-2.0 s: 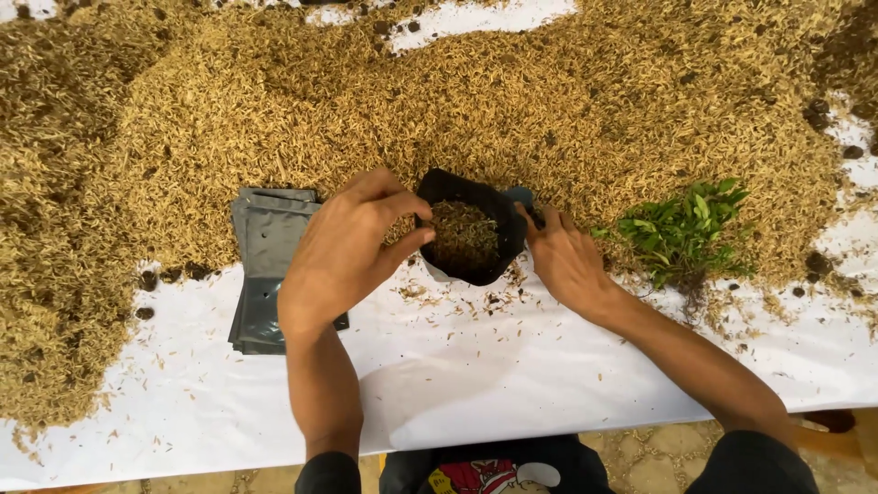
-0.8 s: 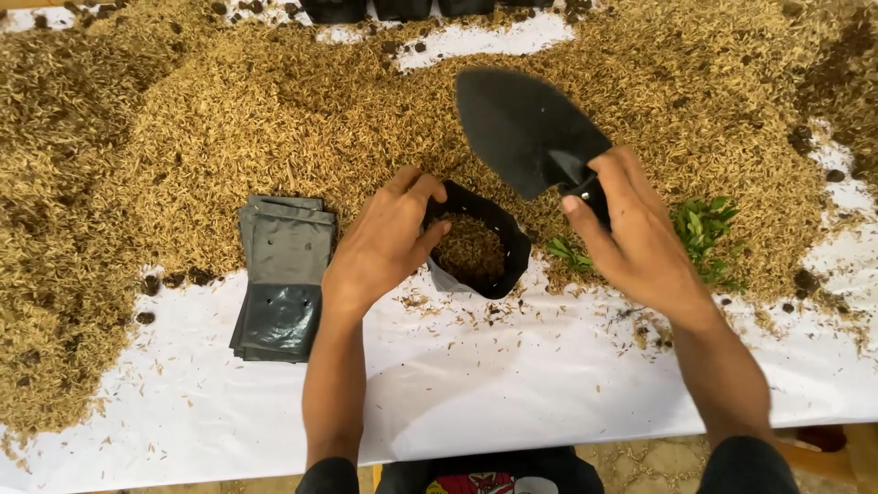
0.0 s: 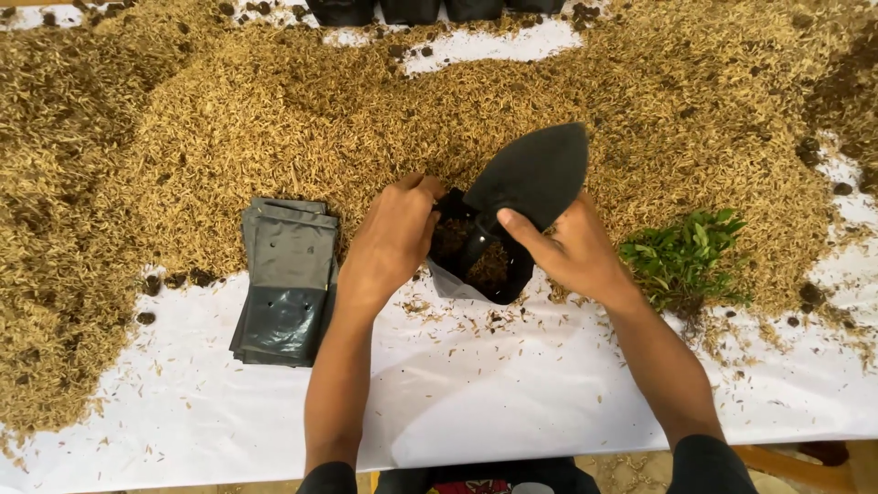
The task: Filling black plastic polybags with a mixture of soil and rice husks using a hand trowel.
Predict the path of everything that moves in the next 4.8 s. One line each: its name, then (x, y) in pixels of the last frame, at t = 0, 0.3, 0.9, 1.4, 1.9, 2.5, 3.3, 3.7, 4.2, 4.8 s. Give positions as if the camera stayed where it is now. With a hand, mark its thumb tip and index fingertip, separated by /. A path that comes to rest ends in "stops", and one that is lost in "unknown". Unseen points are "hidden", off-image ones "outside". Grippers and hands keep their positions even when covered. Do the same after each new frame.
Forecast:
black hand trowel: (519, 192) (514, 197) (525, 197) (523, 187) (537, 216) (505, 223) (540, 212) (549, 208) (711, 77) (543, 94)
open black polybag with soil mix: (477, 252) (477, 246) (478, 240) (482, 242) (490, 247) (486, 244) (494, 244) (495, 250) stops
left hand: (430, 219)/(443, 200) (431, 220)/(444, 200) (432, 201)/(443, 185) (443, 277)/(450, 268) (437, 262)/(444, 259) (434, 240)/(434, 201) (456, 217)/(464, 214) (441, 220)/(455, 214) (439, 225)/(447, 218) (443, 225)/(449, 222)
right hand: (502, 210)/(497, 213) (512, 206)/(519, 216) (524, 200)/(522, 200) (527, 215)/(521, 215) (544, 235)/(540, 233) (509, 231)/(496, 217) (538, 222)/(532, 215) (539, 220)/(534, 205) (706, 80)/(715, 53) (569, 132)/(578, 108)

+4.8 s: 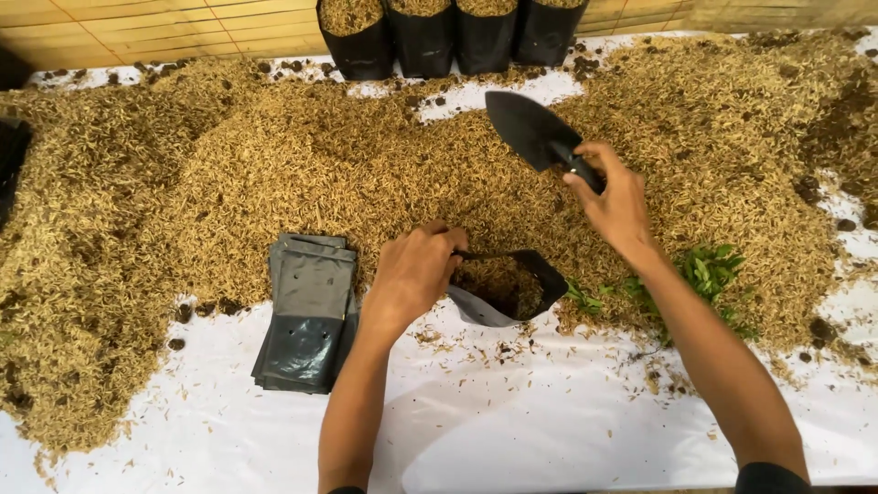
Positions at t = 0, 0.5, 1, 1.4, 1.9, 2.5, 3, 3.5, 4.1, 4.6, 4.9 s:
black hand trowel: (546, 141) (683, 157) (613, 180) (587, 185) (608, 167) (576, 236) (599, 180) (530, 248) (554, 262) (542, 245) (517, 253)
left hand: (452, 260)/(458, 258) (447, 259)/(459, 255) (454, 258)/(463, 251) (456, 258)/(456, 249) (459, 254)/(456, 246) (471, 257)/(473, 232) (474, 257)/(473, 233) (469, 261)/(473, 243) (470, 266)/(470, 248) stops
right hand: (571, 175)/(578, 153) (724, 187)/(709, 137) (627, 183)/(644, 191) (608, 188)/(612, 177) (625, 168)/(637, 158) (583, 237)/(593, 204) (605, 218)/(591, 184) (521, 250)/(517, 245) (540, 271)/(529, 257) (528, 242)/(523, 233) (510, 253)/(506, 251)

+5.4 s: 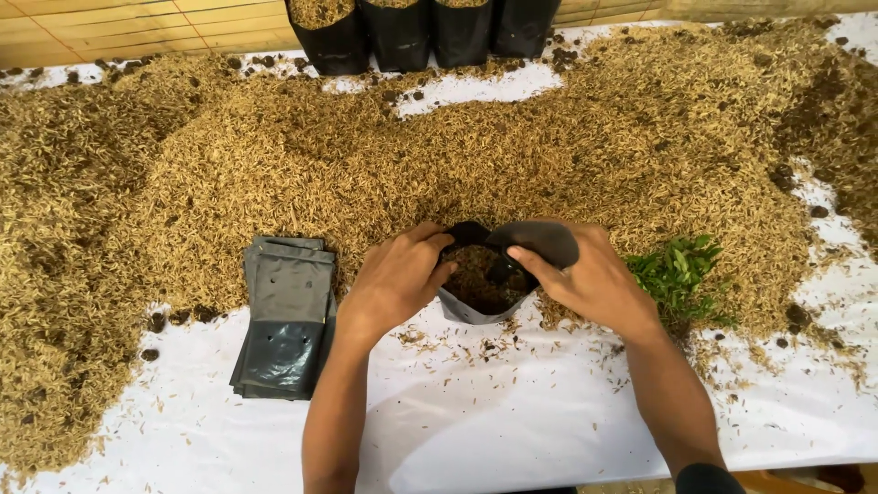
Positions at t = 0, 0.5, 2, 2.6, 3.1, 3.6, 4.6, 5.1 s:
black hand trowel: (528, 247) (500, 271) (557, 151) (610, 166) (586, 187) (524, 181) (558, 220) (624, 163)
right hand: (521, 253)/(513, 243) (481, 274)/(473, 266) (586, 163)/(584, 151) (645, 174)/(640, 160) (609, 203)/(627, 213) (539, 190)/(555, 200) (584, 220)/(585, 194) (627, 163)/(664, 168)

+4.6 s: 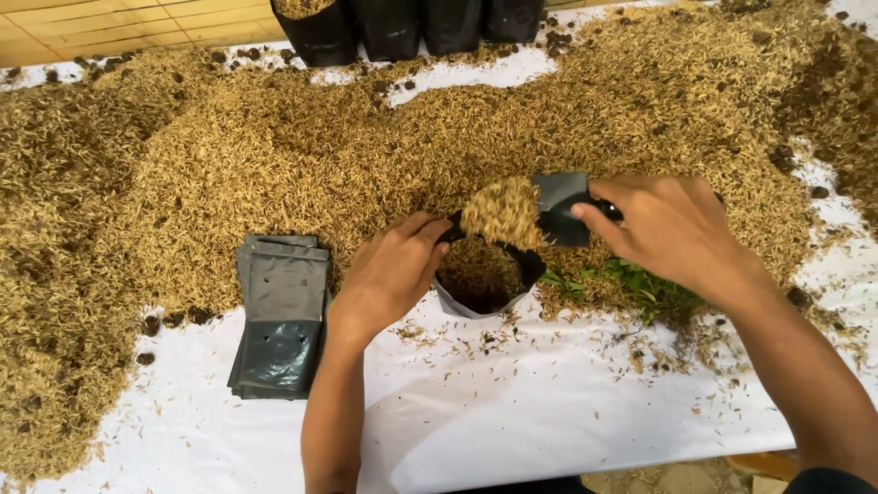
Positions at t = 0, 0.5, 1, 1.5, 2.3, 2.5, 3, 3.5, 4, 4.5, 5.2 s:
black hand trowel: (557, 209) (623, 150) (566, 169) (528, 180) (577, 188) (596, 190) (639, 203) (532, 225) (523, 231) (497, 243) (527, 234)
left hand: (444, 246)/(448, 225) (453, 256)/(453, 228) (448, 256)/(453, 237) (450, 256)/(450, 237) (451, 254)/(445, 229) (455, 258)/(455, 244) (453, 256)/(447, 243) stops
right hand: (583, 209)/(583, 182) (626, 149)/(663, 153) (583, 170)/(594, 167) (540, 185)/(548, 181) (577, 176)/(609, 142) (603, 184)/(625, 165) (572, 226)/(568, 200) (512, 227)/(504, 222) (502, 229)/(490, 215) (473, 244)/(461, 235) (516, 241)/(509, 235)

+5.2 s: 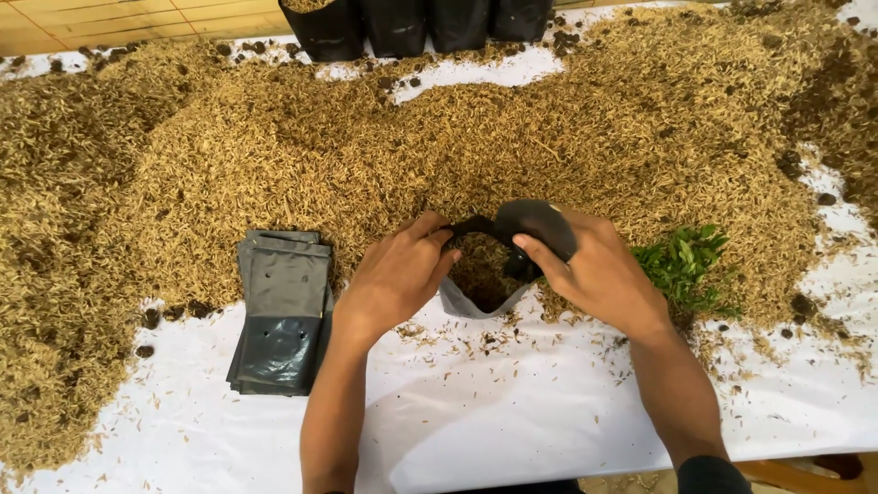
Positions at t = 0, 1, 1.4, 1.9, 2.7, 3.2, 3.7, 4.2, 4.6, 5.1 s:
black hand trowel: (532, 235) (517, 256) (494, 232) (633, 73) (604, 147) (560, 169) (523, 169) (518, 169) (533, 166) (554, 223)
right hand: (521, 241)/(514, 235) (499, 260)/(492, 257) (484, 240)/(475, 229) (604, 121)/(633, 71) (635, 156)/(634, 153) (586, 172)/(616, 184) (544, 175)/(555, 174) (534, 168)/(539, 156) (559, 159)/(556, 149) (567, 212)/(574, 196)

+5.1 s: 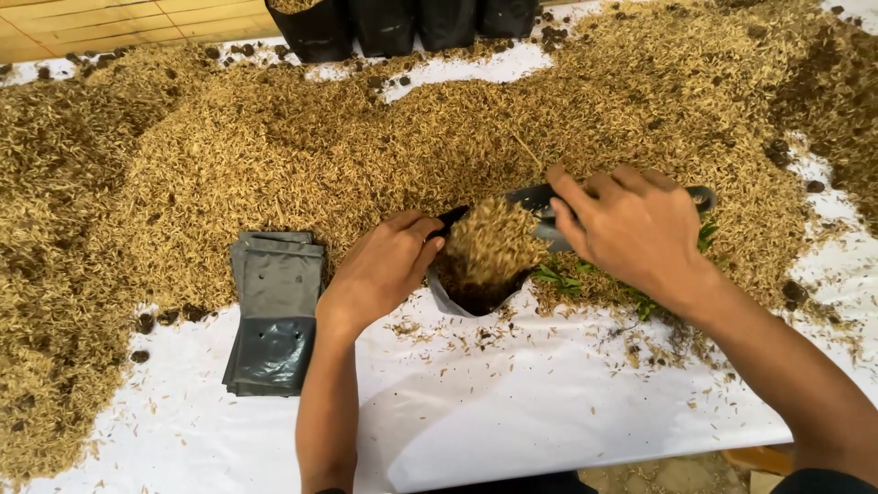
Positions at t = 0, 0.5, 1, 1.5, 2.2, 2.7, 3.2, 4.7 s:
black hand trowel: (543, 217) (596, 157) (493, 229) (502, 233) (482, 222) (466, 246) (504, 215) (552, 239)
left hand: (437, 241)/(440, 233) (451, 252)/(450, 244) (449, 253)/(443, 243) (446, 249)/(441, 238) (445, 249)/(439, 242) (438, 252)/(437, 239) (436, 248)/(438, 239) (441, 245)/(436, 234)
right hand: (555, 205)/(563, 189) (574, 192)/(563, 170) (493, 236)/(484, 229) (511, 246)/(494, 230) (493, 227)/(483, 225) (467, 249)/(456, 251) (512, 227)/(501, 223) (577, 259)/(566, 246)

